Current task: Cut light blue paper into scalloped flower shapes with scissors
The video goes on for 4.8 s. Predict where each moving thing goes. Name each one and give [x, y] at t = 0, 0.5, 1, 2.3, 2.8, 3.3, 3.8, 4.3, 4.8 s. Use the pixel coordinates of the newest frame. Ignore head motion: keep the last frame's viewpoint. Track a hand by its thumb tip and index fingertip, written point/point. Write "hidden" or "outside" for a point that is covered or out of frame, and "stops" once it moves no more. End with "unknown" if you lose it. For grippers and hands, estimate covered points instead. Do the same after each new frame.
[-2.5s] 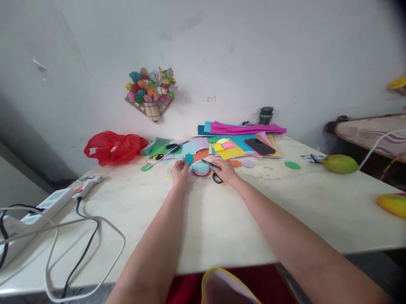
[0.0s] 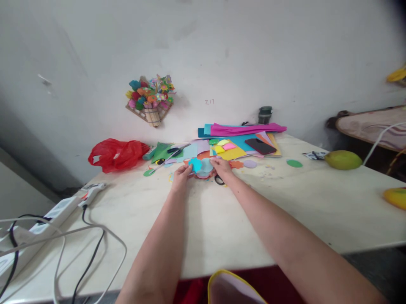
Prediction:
turquoise paper flower template: [195, 165] [201, 169] [200, 167] [201, 170] stops
left hand: [194, 165]/[192, 168] [199, 169]/[199, 172] [197, 168]/[197, 171] [200, 169]/[197, 173] stops
right hand: [210, 160]/[208, 164] [205, 168]/[201, 169] [210, 159]/[208, 163] [203, 168]/[207, 171] [200, 170]/[210, 172] stops

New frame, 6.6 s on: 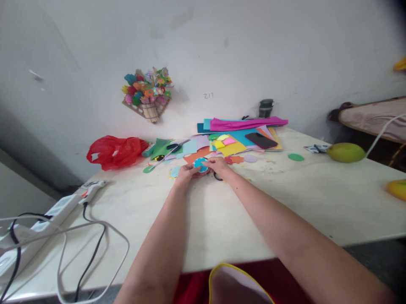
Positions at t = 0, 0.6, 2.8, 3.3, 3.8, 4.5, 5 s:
black-handled scissors: [216, 173] [216, 173] [217, 162] [218, 162] [216, 163] [213, 166] [213, 169]
turquoise paper flower template: [200, 165] [201, 166] [196, 166] [194, 166] stops
light blue paper circle: [201, 165] [201, 166] [198, 167] [195, 167] stops
right hand: [201, 162]/[208, 167] [204, 156]/[205, 164] [223, 165]/[224, 165] [215, 160]/[218, 161] unknown

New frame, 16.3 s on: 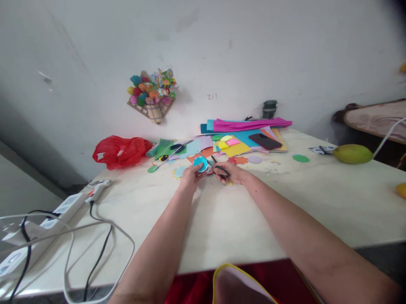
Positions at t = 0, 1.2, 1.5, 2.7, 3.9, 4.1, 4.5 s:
turquoise paper flower template: [200, 164] [198, 164] [197, 164] [196, 165] [208, 175] [207, 172] [205, 168]
light blue paper circle: [201, 165] [199, 165] [198, 165] [197, 166] [209, 176] [208, 173] [206, 169]
left hand: [203, 164]/[202, 163] [200, 163]/[198, 165] [200, 163]/[199, 165] [199, 164]/[198, 165] [212, 176]/[210, 175] [210, 173]/[209, 172] [209, 170]/[208, 169]
right hand: [211, 171]/[214, 173] [202, 171]/[207, 173] [201, 172]/[206, 173] [200, 174]/[207, 174] [211, 171]/[211, 162] [211, 169]/[212, 160] [210, 168]/[213, 160]

